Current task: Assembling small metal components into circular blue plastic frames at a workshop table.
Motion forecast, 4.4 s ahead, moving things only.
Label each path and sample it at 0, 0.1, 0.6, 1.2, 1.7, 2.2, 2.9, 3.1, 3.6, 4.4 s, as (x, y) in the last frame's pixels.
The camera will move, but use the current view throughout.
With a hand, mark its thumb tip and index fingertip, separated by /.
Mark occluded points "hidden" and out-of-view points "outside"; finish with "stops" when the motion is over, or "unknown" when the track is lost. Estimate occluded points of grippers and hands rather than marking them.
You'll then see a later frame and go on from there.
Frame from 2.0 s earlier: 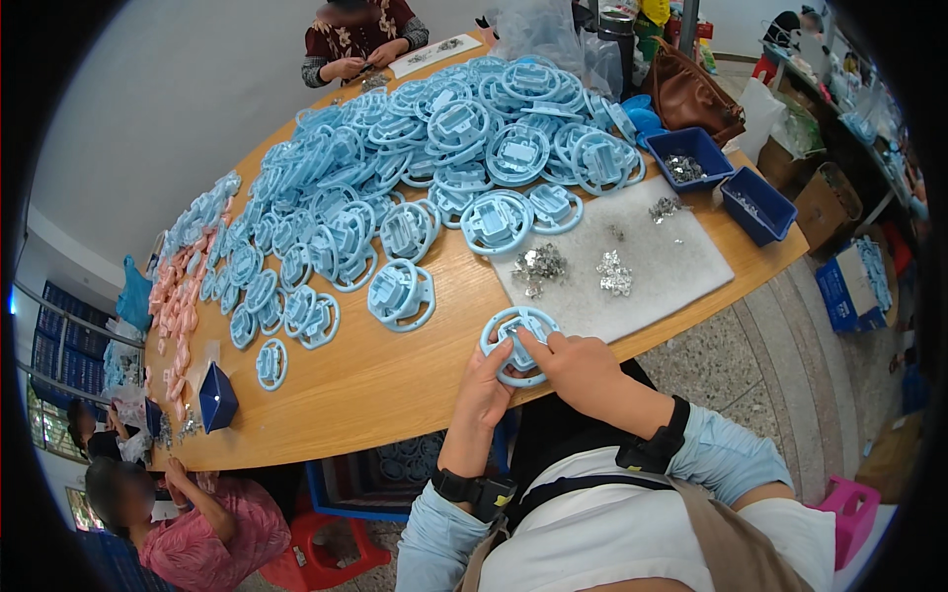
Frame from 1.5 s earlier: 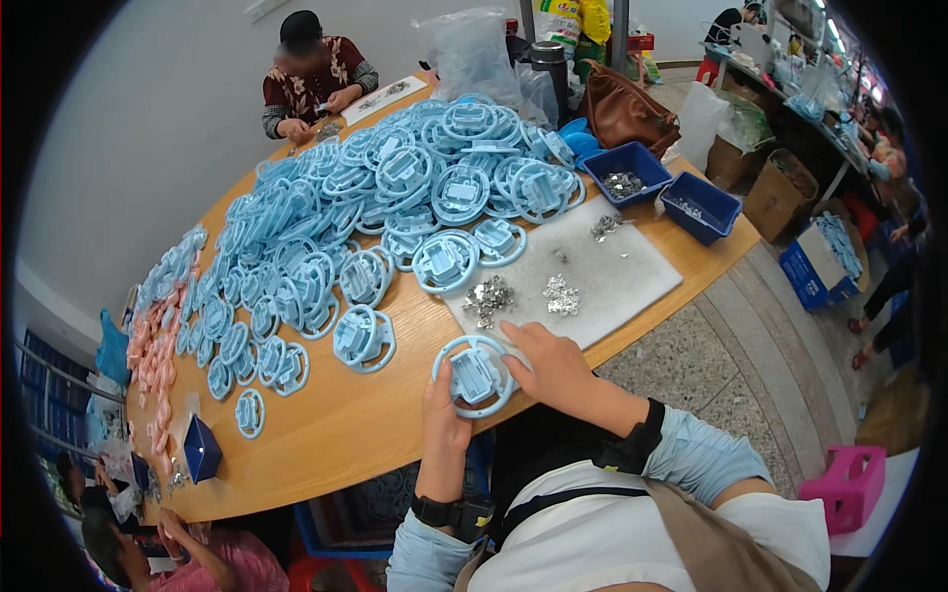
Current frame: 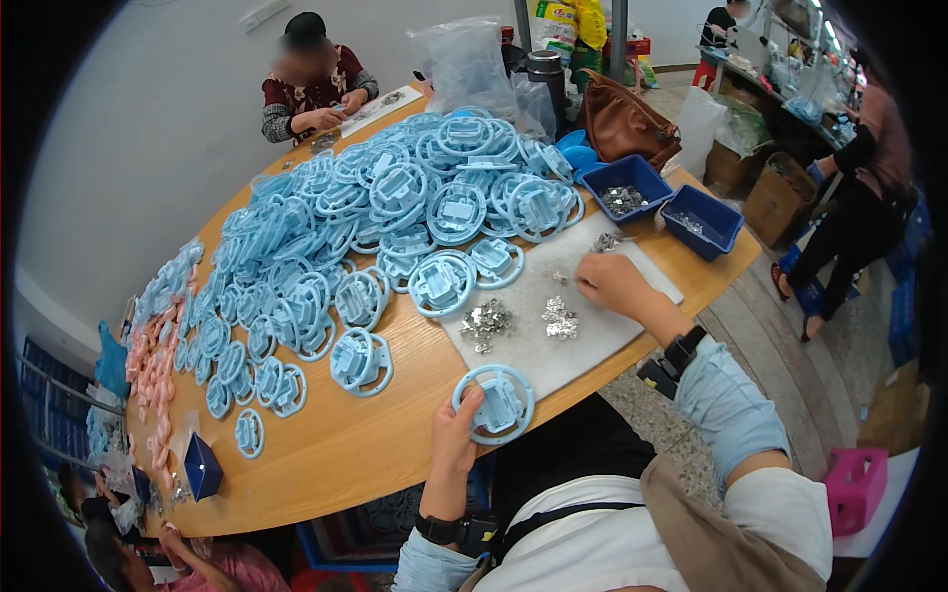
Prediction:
light blue circular plastic frame: (493, 404) (493, 404) (488, 398) (490, 400) (490, 400) (491, 400) (435, 481) (416, 536) hidden hidden
light blue circular plastic frame: (354, 358) (354, 358) (354, 358) (354, 358) (354, 358) (354, 358) (354, 358) (354, 358) (342, 353) (427, 426)
thin metal screwdriver: (572, 280) (590, 294) (588, 284) (482, 379) hidden hidden (422, 443) (398, 424) (349, 383) (505, 325)
left hand: (477, 390)/(481, 384) (478, 390)/(482, 385) (462, 386)/(471, 378) (468, 384)/(477, 379) (472, 384)/(480, 379) (473, 385)/(479, 381) (415, 470)/(421, 454) (399, 530)/(401, 518) (366, 496)/(338, 482) (428, 427)/(422, 416)
right hand: (584, 285)/(585, 281) (601, 300)/(599, 295) (592, 293)/(592, 289) (494, 387)/(492, 381) (501, 390)/(493, 376) (502, 385)/(495, 359) (434, 452)/(421, 428) (401, 393)/(388, 383) (371, 386)/(372, 375) (523, 330)/(515, 323)

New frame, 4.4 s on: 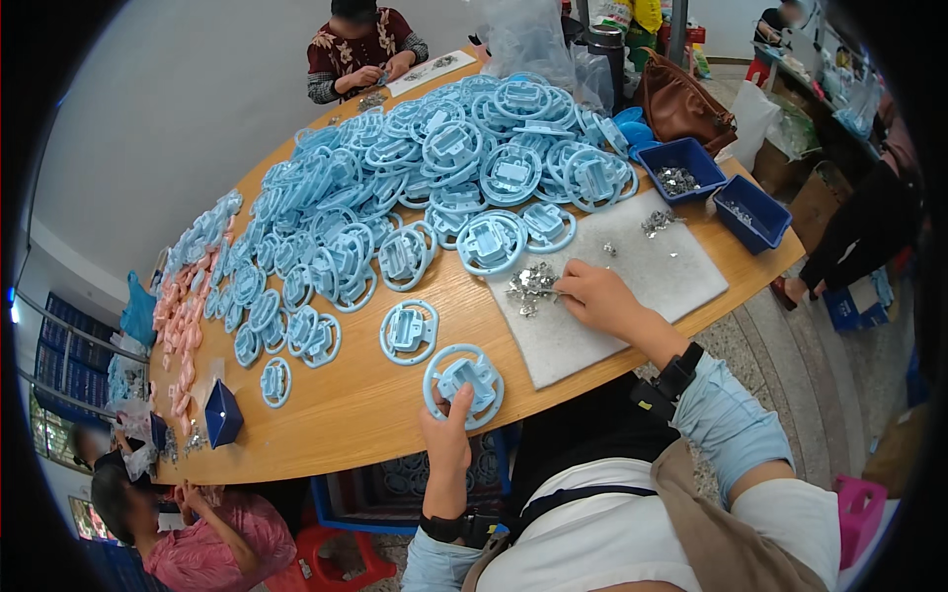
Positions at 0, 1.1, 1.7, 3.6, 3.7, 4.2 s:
light blue circular plastic frame: (462, 386) (524, 358) (522, 364) (518, 364) (518, 363) (534, 365)
thin metal screwdriver: (551, 292) (535, 336) (527, 336) hidden hidden (576, 329)
left hand: (463, 387)/(458, 375) (515, 354)/(511, 336) (511, 350)/(511, 340) (517, 353)/(515, 343) (516, 353)/(514, 344) (518, 369)/(523, 356)
right hand: (568, 298)/(561, 290) (533, 340)/(529, 331) (540, 351)/(532, 338) (551, 378)/(531, 347) (550, 379)/(530, 346) (564, 355)/(553, 335)

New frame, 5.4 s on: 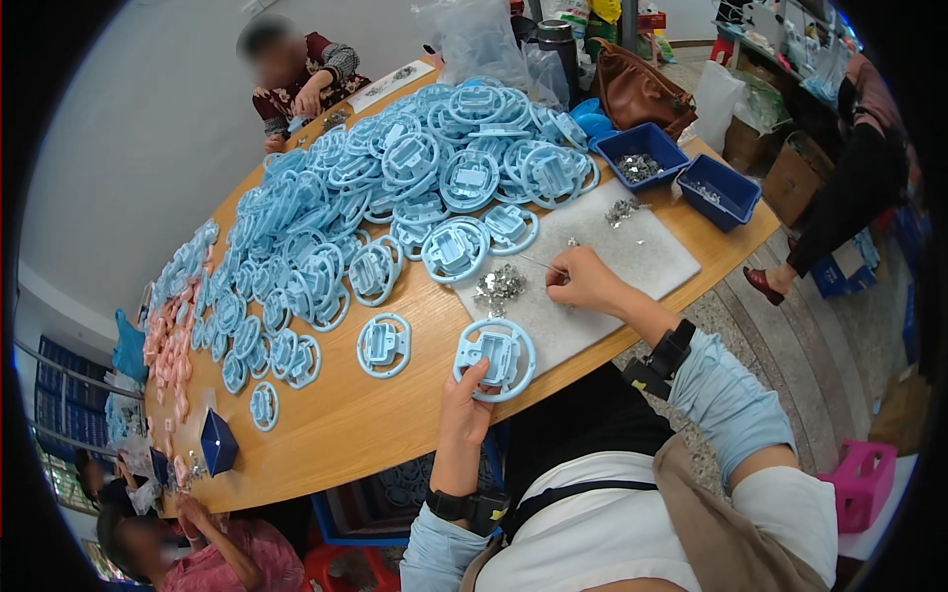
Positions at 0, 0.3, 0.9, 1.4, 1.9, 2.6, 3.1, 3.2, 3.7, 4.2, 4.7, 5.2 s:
light blue circular plastic frame: (495, 360) (493, 366) (507, 356) (502, 358) (504, 354) (504, 354) (515, 361) stops
thin metal screwdriver: (544, 265) (547, 280) (511, 320) (489, 350) hidden hidden (547, 324) (549, 322) (573, 279) (566, 232) (543, 319) (544, 310)
left hand: (481, 361)/(480, 347) (476, 359)/(479, 350) (492, 352)/(491, 337) (497, 354)/(493, 340) (489, 349)/(489, 333) (493, 348)/(491, 333) (490, 344)/(500, 333) (493, 344)/(509, 339) (504, 349)/(509, 344) (502, 348)/(506, 345) stops
right hand: (555, 290)/(556, 288) (553, 293)/(550, 293) (510, 335)/(512, 327) (508, 349)/(502, 338) (535, 371)/(510, 337) (527, 374)/(506, 341) (542, 338)/(537, 330) (545, 336)/(537, 327) (575, 290)/(573, 283) (573, 241)/(577, 237) (561, 324)/(556, 319) (550, 323)/(548, 316)

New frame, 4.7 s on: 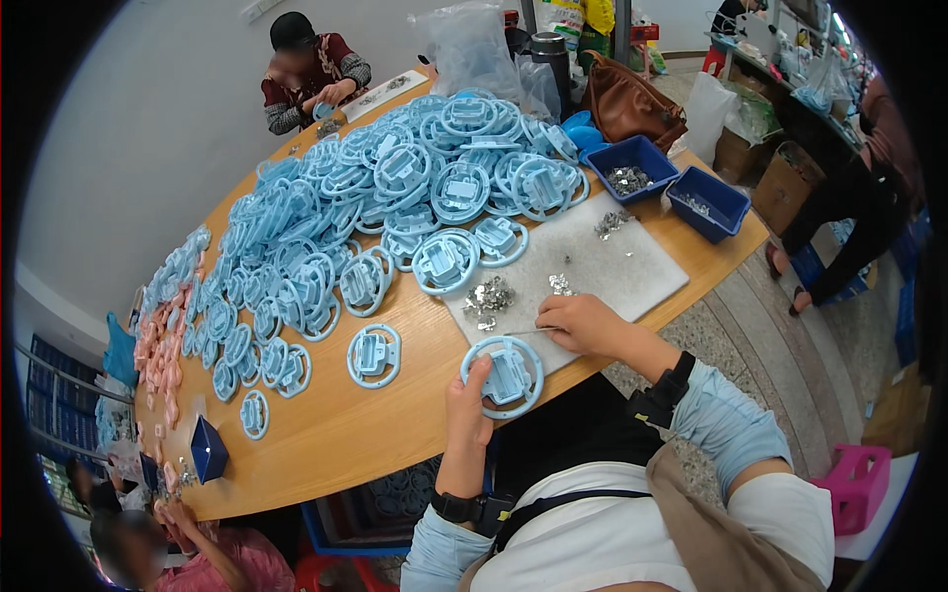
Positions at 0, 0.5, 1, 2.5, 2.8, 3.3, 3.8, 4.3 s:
thin metal screwdriver: (533, 330) (534, 322) (501, 369) hidden hidden hidden hidden (505, 359)
left hand: (485, 358)/(490, 355) (485, 356)/(493, 351) (487, 355)/(494, 353) (446, 374)/(454, 357) (422, 392)/(425, 374) (384, 414)/(378, 392) (358, 441)/(340, 417) (334, 457)/(305, 434)
right hand: (551, 335)/(546, 330) (539, 334)/(538, 327) (521, 367)/(521, 359) (509, 370)/(500, 335) (512, 372)/(503, 337) (522, 381)/(514, 342) (476, 447)/(470, 420) (523, 360)/(538, 355)

